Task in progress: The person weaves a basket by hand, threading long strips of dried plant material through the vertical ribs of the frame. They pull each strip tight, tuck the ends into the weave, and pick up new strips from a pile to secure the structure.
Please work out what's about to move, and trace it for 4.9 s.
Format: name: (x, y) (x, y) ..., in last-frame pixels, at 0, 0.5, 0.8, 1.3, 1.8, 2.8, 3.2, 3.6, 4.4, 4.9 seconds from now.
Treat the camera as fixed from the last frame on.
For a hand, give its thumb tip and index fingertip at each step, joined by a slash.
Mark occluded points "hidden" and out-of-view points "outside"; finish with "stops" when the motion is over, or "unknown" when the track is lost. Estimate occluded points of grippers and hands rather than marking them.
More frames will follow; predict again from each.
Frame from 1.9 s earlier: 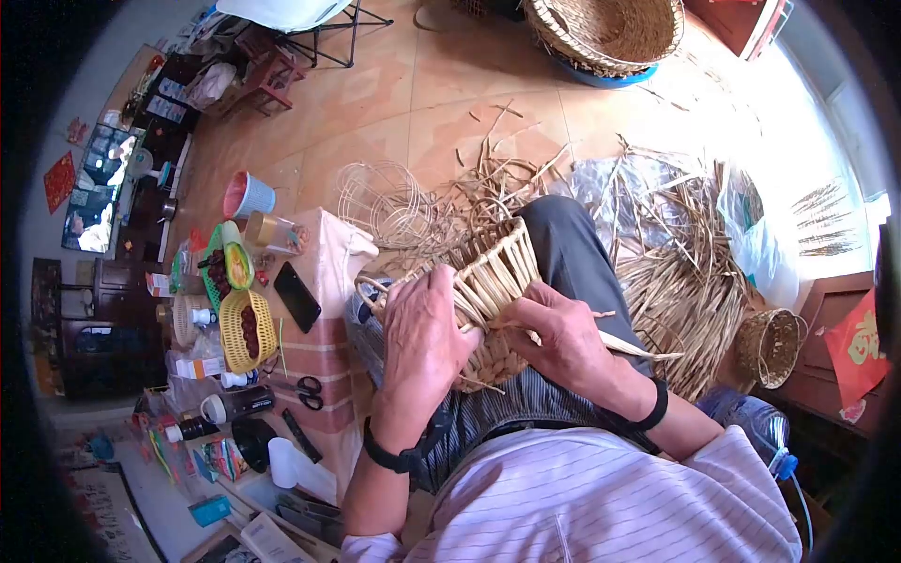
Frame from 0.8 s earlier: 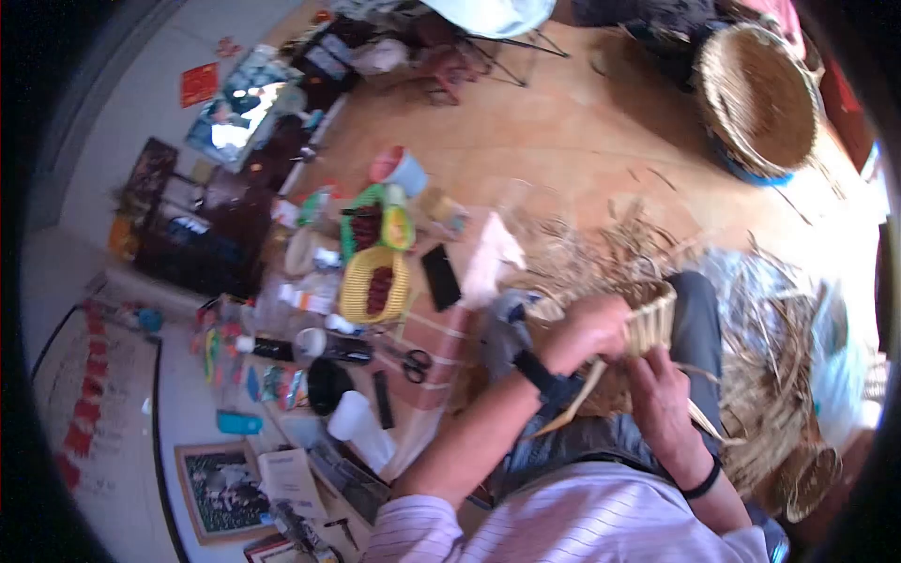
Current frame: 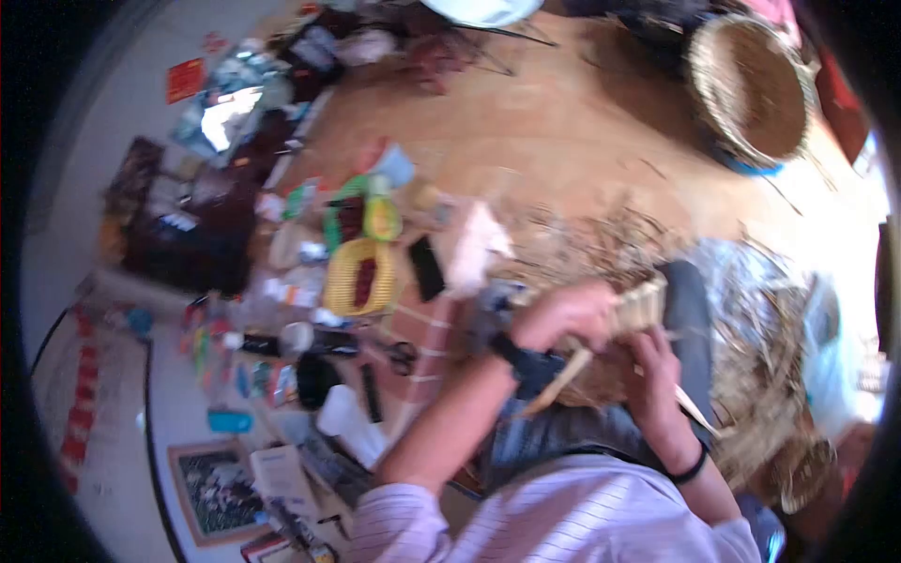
small woven straw basket: (608, 338) (605, 327) (609, 325) (610, 324) (607, 331) (602, 310) (619, 314) (611, 327) (604, 321) (603, 314)
wide dried plant strip: (690, 408) (701, 381) (706, 363) (679, 355) (680, 354) (698, 344) (720, 319) (612, 214) (675, 374) (677, 412)
thin dried plant strip: (558, 384) (555, 382) (561, 379) (553, 390) (556, 430) (730, 405) (721, 398) (702, 381) (656, 414) (650, 314)
left hand: (591, 346)/(592, 328) (594, 352)/(600, 335) (602, 356)/(602, 335) (621, 337)/(602, 337) (621, 325)/(596, 334) (655, 349)/(660, 334) (676, 325)/(662, 336) (591, 304)/(595, 352) (596, 414)/(617, 390) (603, 381)/(627, 359)
right hand: (623, 356)/(621, 344) (625, 365)/(620, 353) (627, 356)/(628, 340) (591, 394)/(587, 371) (567, 437)/(572, 427) (697, 388)/(685, 392) (735, 393)/(723, 396) (754, 358)/(741, 352) (664, 388)/(664, 379) (643, 357)/(646, 350)

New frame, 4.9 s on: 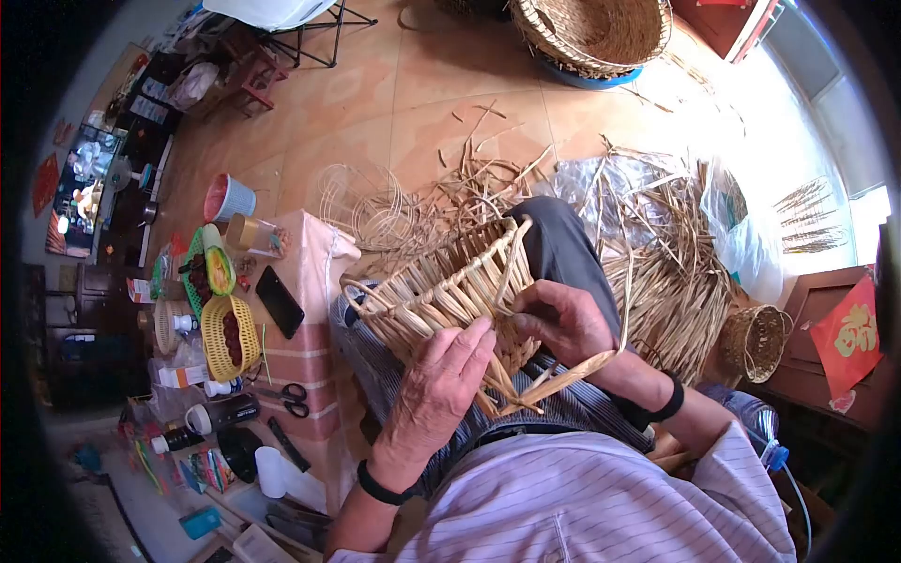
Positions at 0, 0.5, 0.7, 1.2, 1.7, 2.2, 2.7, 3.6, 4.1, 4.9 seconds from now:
small woven straw basket: (448, 296) (441, 299) (451, 303) (447, 316) (455, 309) (451, 324) (455, 317) (447, 303) (447, 303) (460, 307)
wide dried plant strip: (577, 373) (561, 398) (550, 388) (549, 391) (552, 387) (544, 350) (551, 356) (554, 355) (545, 313) (578, 395)
thin dried plant strip: (507, 274) (541, 274) (538, 285) (538, 282) (543, 277) (521, 266) (527, 269) (388, 280) (341, 218) (508, 393)
left hand: (475, 370)/(492, 337) (457, 363)/(475, 341) (425, 316)/(440, 284) (437, 286)/(455, 294) (454, 313)/(472, 301) (460, 317)/(473, 305) (452, 310)/(467, 295) (343, 239)/(339, 237) (307, 216)/(325, 209) (464, 279)/(453, 292)
right hand: (515, 324)/(517, 314) (494, 338)/(486, 320) (484, 357)/(482, 319) (485, 364)/(477, 319) (491, 363)/(479, 319) (490, 335)/(487, 320) (486, 347)/(476, 326) (500, 345)/(495, 310) (499, 334)/(489, 301) (514, 377)/(499, 352)

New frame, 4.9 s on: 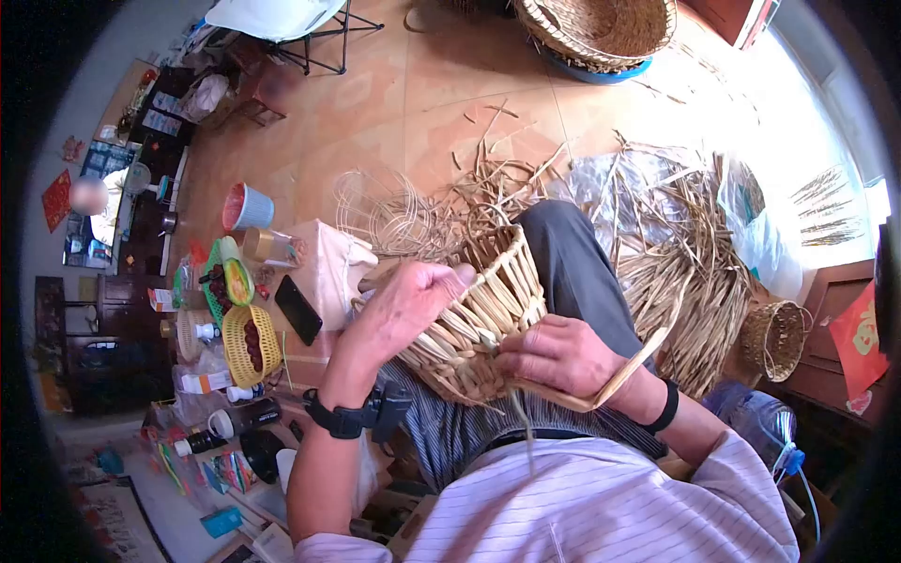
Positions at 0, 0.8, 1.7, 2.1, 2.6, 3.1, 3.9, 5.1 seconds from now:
small woven straw basket: (467, 317) (459, 330) (463, 325) (460, 332) (456, 335) (459, 334) (465, 333) (456, 326)
wide dried plant strip: (584, 404) (569, 361) (568, 363) (564, 377) (568, 371) (592, 352) (596, 358) (567, 351)
thin dried plant strip: (515, 401) (525, 351) (491, 381) (492, 395) (498, 387) (551, 311) (577, 303) (513, 333)
left hand: (470, 290)/(462, 301) (486, 323)/(475, 307) (481, 339)/(477, 329) (473, 343)/(479, 331) (484, 333)/(482, 315) (492, 330)/(485, 308) (480, 343)/(483, 316) (472, 346)/(462, 316)
right hand: (522, 385)/(506, 362) (502, 325)/(510, 319) (510, 326)/(512, 319) (512, 338)/(504, 324) (510, 340)/(517, 326) (600, 302)/(600, 285) (649, 276)/(666, 275) (527, 332)/(540, 327)

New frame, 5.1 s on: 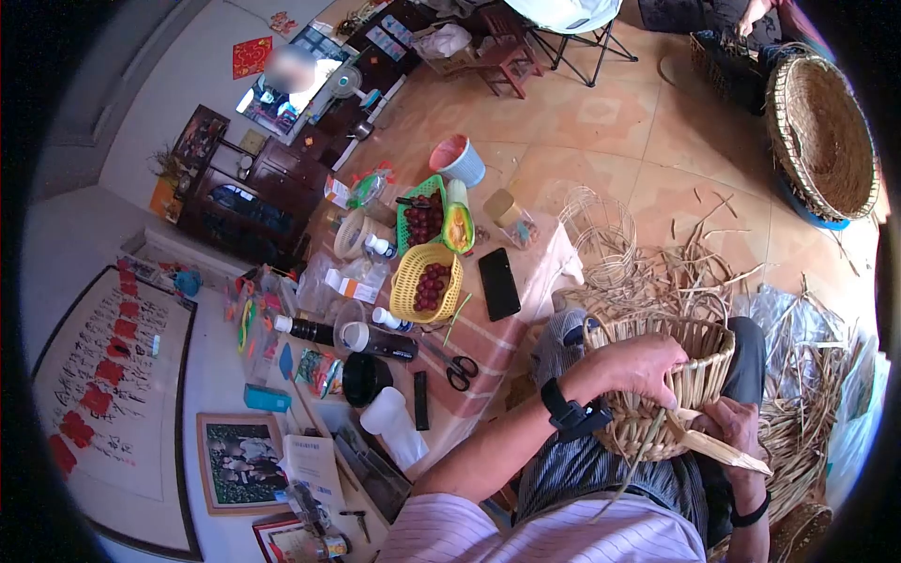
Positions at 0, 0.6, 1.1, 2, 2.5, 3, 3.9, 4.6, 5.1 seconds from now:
wide dried plant strip: (721, 450) (716, 438) (686, 493) (736, 449) (731, 456) (728, 463) (728, 446) (722, 470) (697, 493)
thin dried plant strip: (690, 415) (688, 413) (725, 418) (738, 398) stops
left hand: (664, 410)/(665, 381) (669, 398)/(677, 383) (672, 398)/(674, 377) (670, 401)/(669, 382) (666, 410)/(663, 389) (664, 404)/(655, 388) (655, 414)/(657, 387) (658, 411)/(662, 387) (713, 392)/(715, 388)
right hand: (700, 420)/(711, 422) (702, 422)/(712, 412) (662, 440)/(657, 410) (695, 410)/(698, 427) (676, 424)/(686, 414) (684, 429)/(689, 421) (684, 418)/(688, 418) (685, 436)/(689, 421) (684, 437)/(691, 420)

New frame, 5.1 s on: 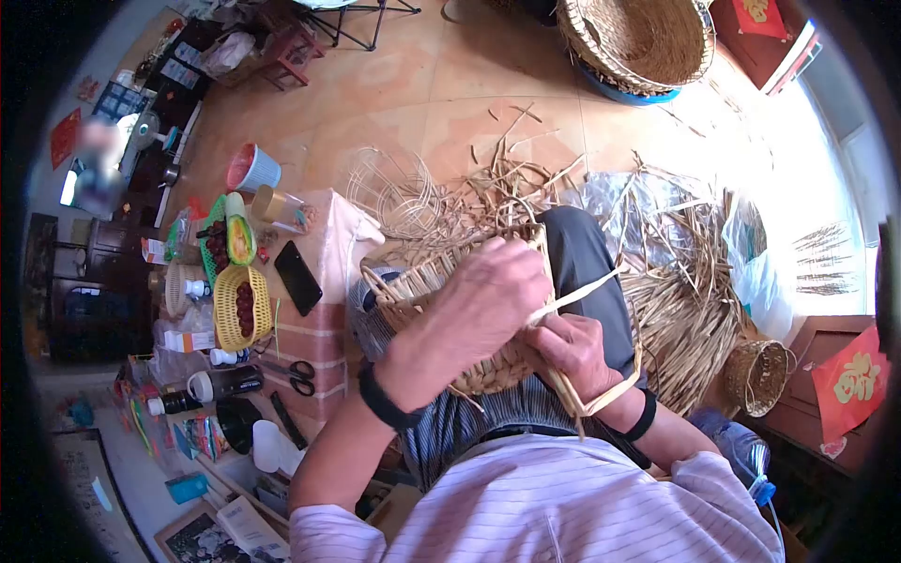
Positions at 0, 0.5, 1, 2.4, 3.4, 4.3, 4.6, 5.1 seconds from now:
small woven straw basket: (465, 307) (472, 298) (476, 304) (464, 324) (461, 329) (471, 323) stops
wide dried plant strip: (577, 405) (573, 413) (583, 389) (569, 408) (558, 375) (558, 342) stops
thin dried plant strip: (574, 297) (596, 296) (531, 251) (529, 253) (517, 250) (531, 245) (529, 254) (531, 256)
left hand: (530, 297)/(532, 291) (535, 299)/(535, 296) (490, 312)/(474, 282) (510, 309)/(473, 295) (484, 244)/(482, 287) (470, 297)/(486, 286) (471, 313)/(484, 300) (471, 308)/(483, 294)
right hand: (529, 354)/(524, 335) (533, 362)/(524, 342) (517, 346)/(522, 331) (514, 352)/(495, 335) (503, 327)/(496, 318) (500, 316)/(512, 309) (509, 331)/(508, 318) (507, 331)/(499, 313)

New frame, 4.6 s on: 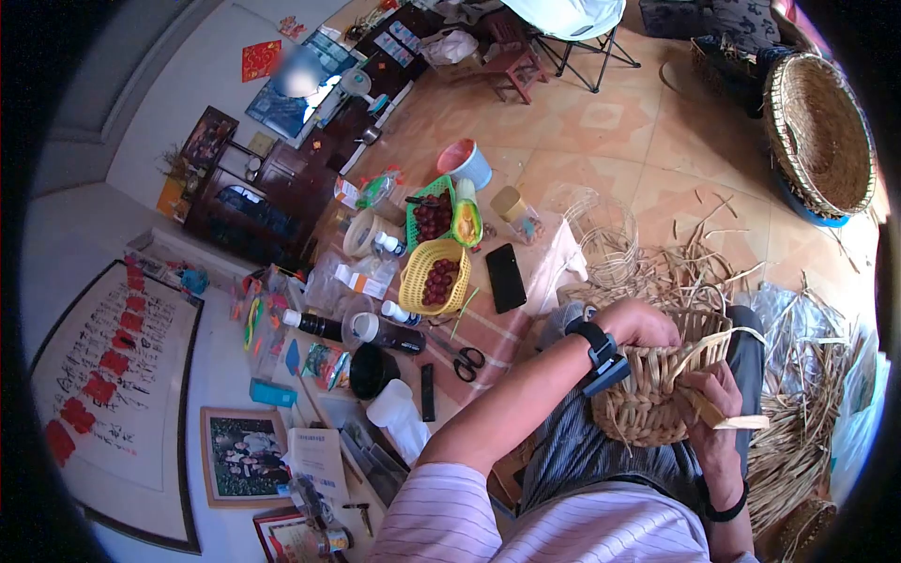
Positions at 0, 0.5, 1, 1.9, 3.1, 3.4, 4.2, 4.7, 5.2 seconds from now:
wide dried plant strip: (715, 417) (714, 416) (724, 427) (719, 449) (718, 523) (727, 489) (761, 416) (700, 244) (721, 212)
thin dried plant strip: (714, 338) (713, 340) (714, 340) (711, 336) (728, 329) (690, 342) (712, 348) (715, 342) (716, 339)
left hand: (654, 370)/(664, 364) (654, 366)/(664, 358) (654, 366)/(664, 360) (657, 369)/(667, 359) (652, 350)/(650, 344) (660, 332)/(651, 330) (683, 314)/(678, 305) (679, 315)/(672, 306) (678, 315)/(668, 304)
right hand: (684, 393)/(689, 382) (682, 393)/(686, 376) (682, 400)/(681, 386) (680, 399)/(687, 387) (666, 492)/(657, 471) (711, 311)/(711, 296) (687, 299)/(677, 281) (719, 221)/(709, 202) (780, 213)/(766, 175)

